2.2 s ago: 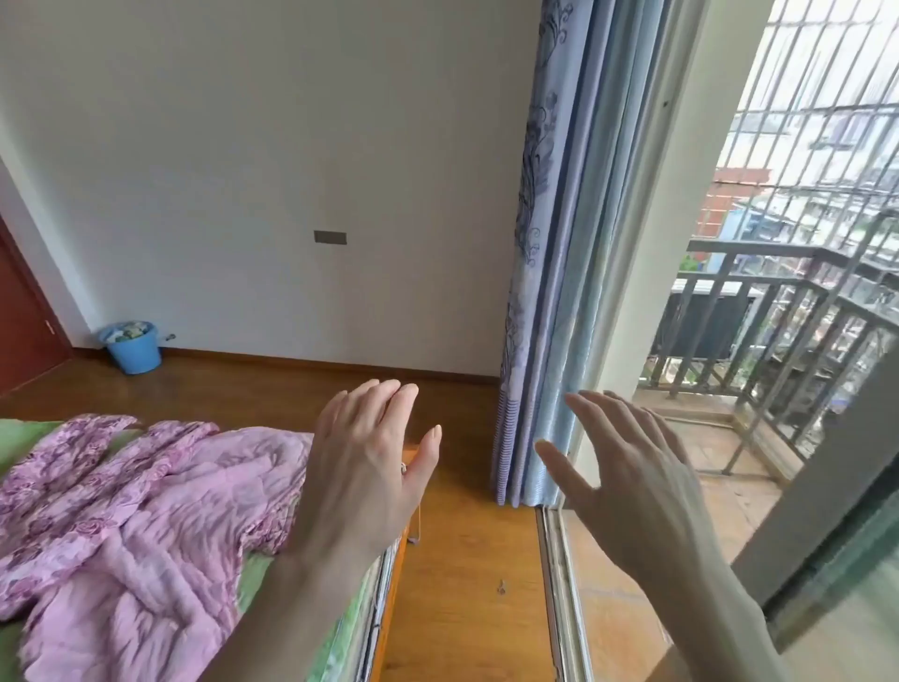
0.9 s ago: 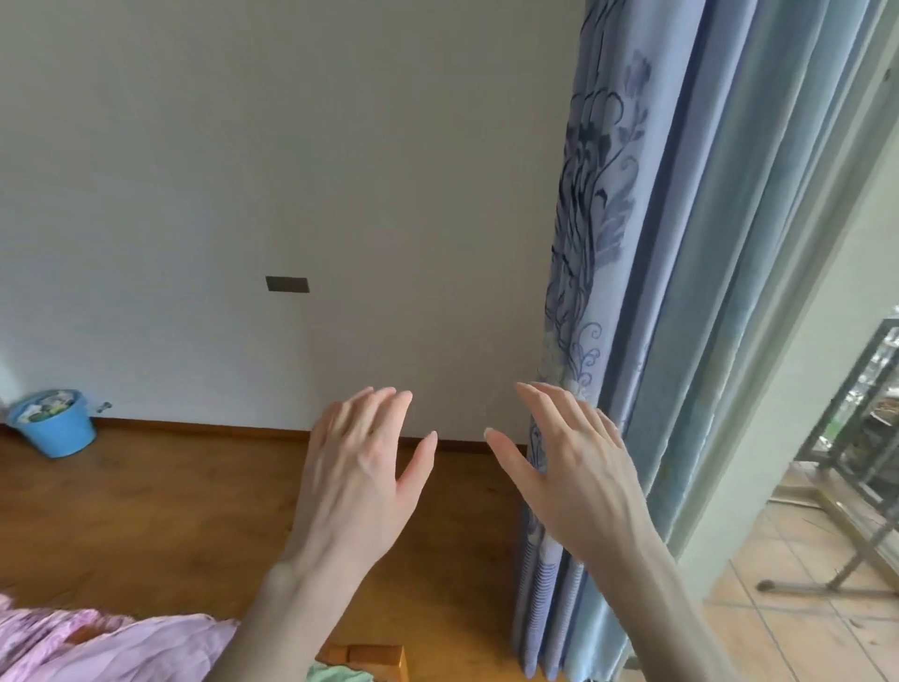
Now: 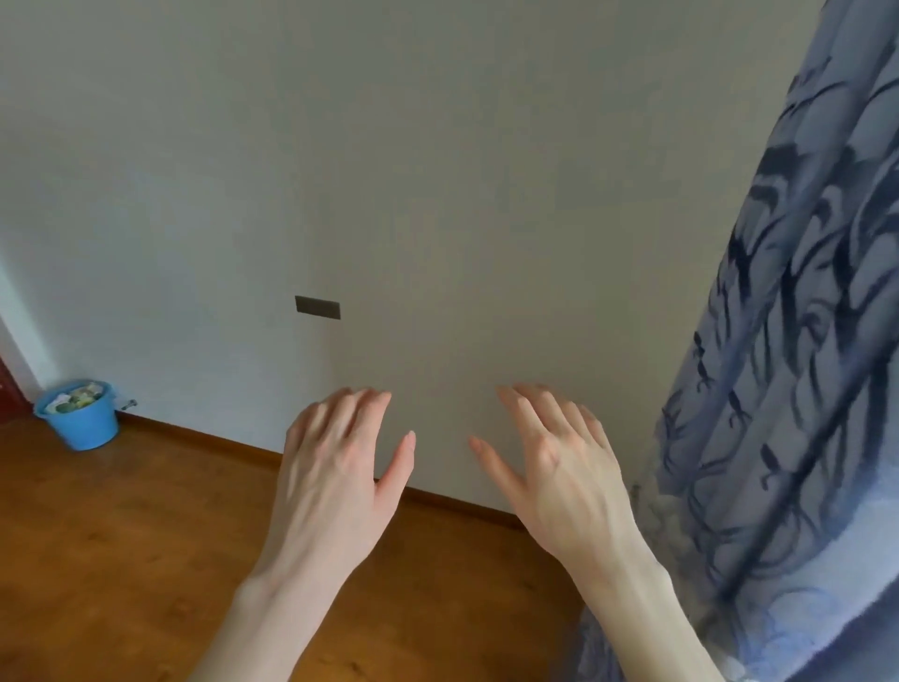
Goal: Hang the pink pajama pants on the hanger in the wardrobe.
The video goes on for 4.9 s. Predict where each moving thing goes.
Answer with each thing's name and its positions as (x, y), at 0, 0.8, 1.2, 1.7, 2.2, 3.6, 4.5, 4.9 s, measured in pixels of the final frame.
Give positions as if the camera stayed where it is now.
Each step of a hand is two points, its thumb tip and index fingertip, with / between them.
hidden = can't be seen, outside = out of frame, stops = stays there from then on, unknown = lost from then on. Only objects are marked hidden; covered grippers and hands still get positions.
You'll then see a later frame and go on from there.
left hand: (404, 438)/(380, 404) (307, 321)/(290, 315) (277, 286)/(255, 281) (204, 283)/(176, 279) (77, 288)/(40, 290) outside outside outside
right hand: (484, 435)/(509, 396) (365, 314)/(373, 300) (324, 277)/(326, 271) (244, 269)/(241, 265) (119, 277)/(111, 271) outside outside outside

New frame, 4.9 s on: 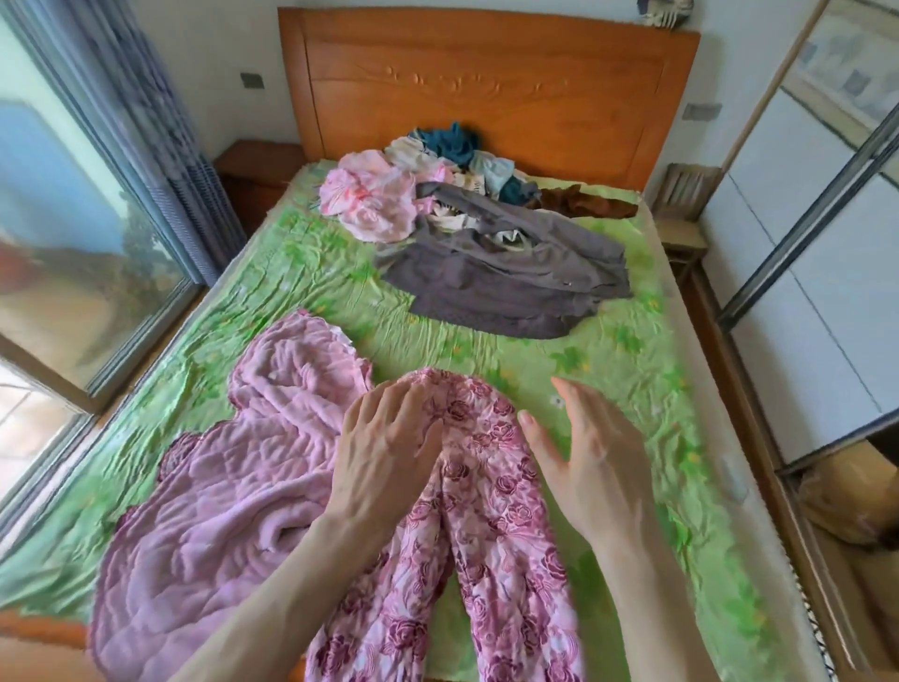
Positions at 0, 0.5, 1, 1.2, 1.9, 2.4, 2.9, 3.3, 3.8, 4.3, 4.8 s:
pink rose-print pajama pants: (457, 513) (457, 513) (457, 513) (457, 513) (457, 513) (454, 491) (450, 494) (453, 517) (471, 561) (584, 677) outside
left hand: (437, 422)/(419, 389) (433, 381)/(419, 358) (421, 385)/(412, 375) (419, 392)/(411, 382) (419, 401)/(398, 383) (422, 404)/(419, 390) (421, 395)/(411, 380) (408, 414)/(389, 383) (408, 435)/(392, 401) (621, 568)/(582, 512) outside
right hand: (527, 411)/(556, 377) (505, 374)/(518, 356) (478, 377)/(489, 372) (477, 381)/(489, 375) (472, 401)/(492, 400) (482, 385)/(487, 383) (519, 375)/(534, 391) (528, 394)/(547, 366) (590, 472)/(617, 441) outside unknown

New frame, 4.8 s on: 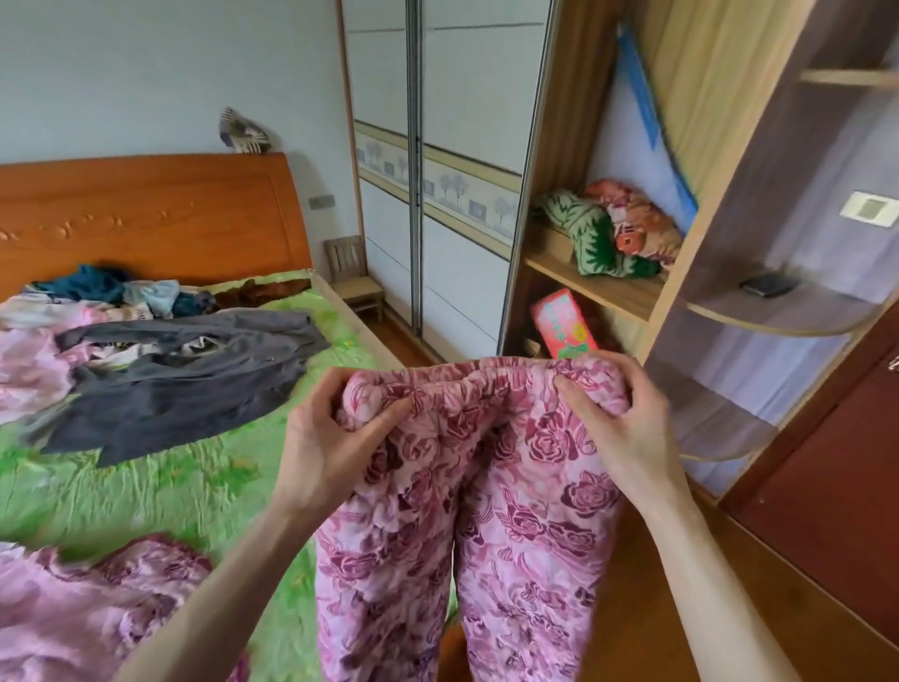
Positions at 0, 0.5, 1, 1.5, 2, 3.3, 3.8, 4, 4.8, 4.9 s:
pink rose-print pajama pants: (466, 534) (609, 456) (621, 348) (625, 292) (631, 254) (613, 187) (620, 174) (617, 167) (642, 129) (644, 122)
left hand: (408, 405)/(380, 392) (577, 326)/(546, 309) (604, 228)/(586, 218) (615, 186)/(597, 178) (626, 165)/(610, 158) (593, 118)/(589, 117) (602, 98)/(599, 96) (599, 86)/(597, 83) (618, 30)/(617, 30) (620, 20)/(619, 20)
right hand: (561, 384)/(581, 362) (722, 307)/(728, 300) (726, 224)/(732, 217) (709, 186)/(712, 183) (688, 176)/(693, 167) (662, 112)/(670, 107) (674, 103)/(685, 97) (669, 91)/(681, 87) (684, 39)/(694, 37) (683, 32)/(697, 25)

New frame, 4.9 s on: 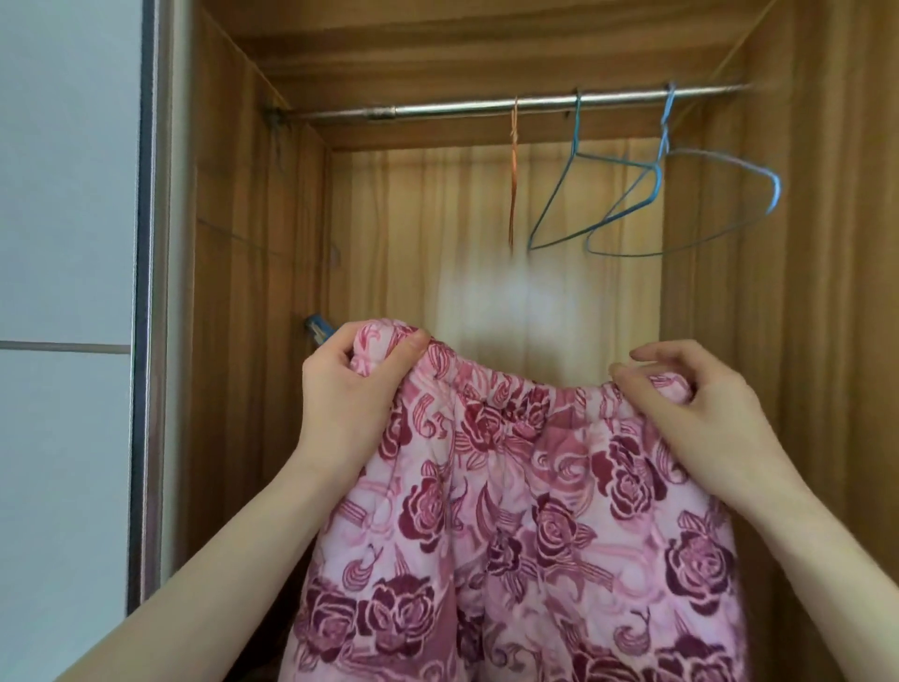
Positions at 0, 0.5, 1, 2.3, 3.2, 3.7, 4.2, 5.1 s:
pink rose-print pajama pants: (517, 541) (496, 500) (467, 480) (429, 640) outside outside outside outside
orange wire hanger: (513, 183) (513, 183) (507, 180) (427, 348) (485, 476) (509, 521) (560, 579) (523, 573)
left hand: (416, 336)/(405, 334) (434, 320)/(421, 321) (410, 328)/(401, 328) (350, 467)/(352, 448) (367, 485)/(366, 468) (351, 505)/(350, 491) (334, 513)/(333, 490) (439, 610)/(406, 618)
right hand: (614, 372)/(626, 357) (532, 97)/(552, 136) (509, 182)/(507, 180) (491, 371)/(530, 418) (545, 428)/(534, 491) (536, 511)/(541, 554) (551, 572)/(592, 620) (481, 520)/(480, 557)

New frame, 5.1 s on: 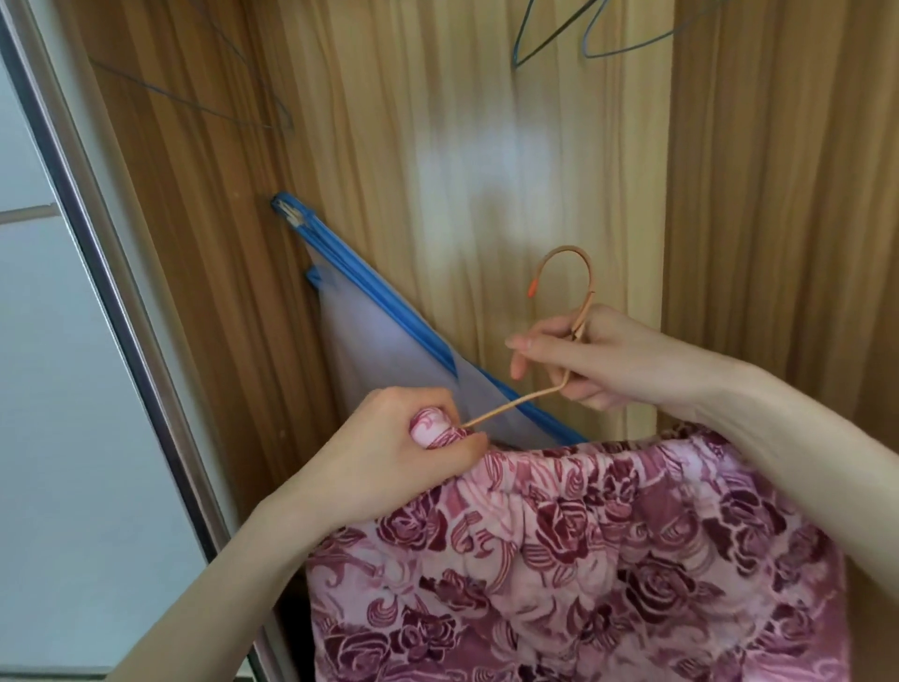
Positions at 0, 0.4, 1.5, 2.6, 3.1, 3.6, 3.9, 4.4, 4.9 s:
pink rose-print pajama pants: (583, 577) (545, 540) (550, 345) (560, 189) (537, 206) (521, 217) (519, 240) (530, 304) (530, 304)
orange wire hanger: (559, 394) (523, 361) (508, 81) outside outside outside outside outside outside
left hand: (484, 435)/(453, 448) (432, 380)/(404, 400) (421, 85)/(394, 125) outside outside outside outside (536, 169)/(515, 121) (559, 270)/(541, 223)
right hand: (515, 345)/(516, 384) (607, 354)/(588, 348) (641, 12)/(726, 25) outside outside outside outside (642, 147)/(674, 54) (656, 280)/(717, 197)

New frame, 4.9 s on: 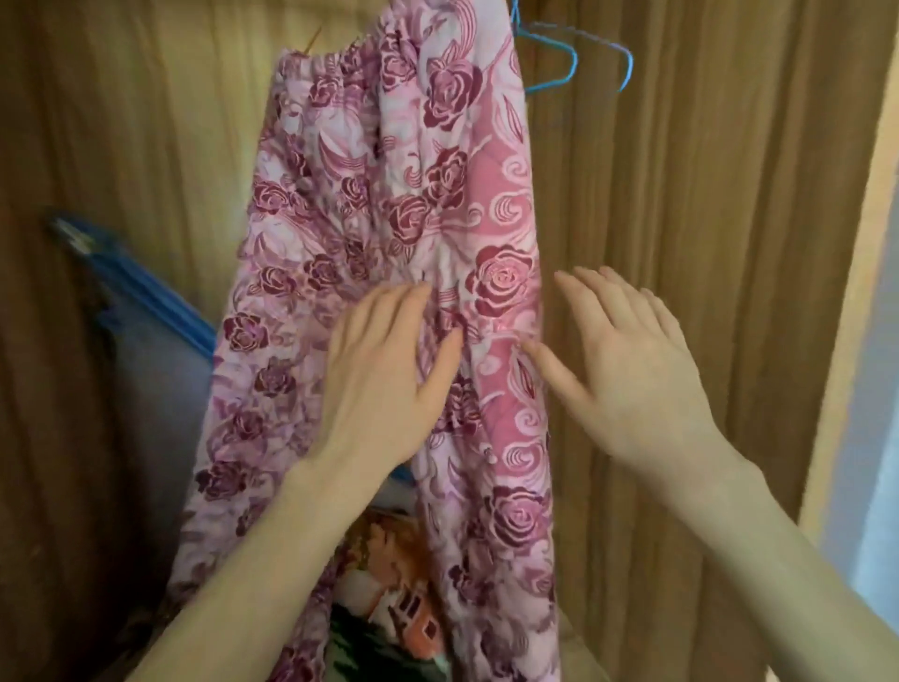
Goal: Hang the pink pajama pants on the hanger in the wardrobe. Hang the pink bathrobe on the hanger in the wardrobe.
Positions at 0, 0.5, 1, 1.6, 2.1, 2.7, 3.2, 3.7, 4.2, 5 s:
left hand: (448, 329)/(425, 283) (628, 454)/(607, 401) outside outside outside outside unknown
right hand: (531, 340)/(565, 276) (827, 506)/(894, 442) outside outside unknown

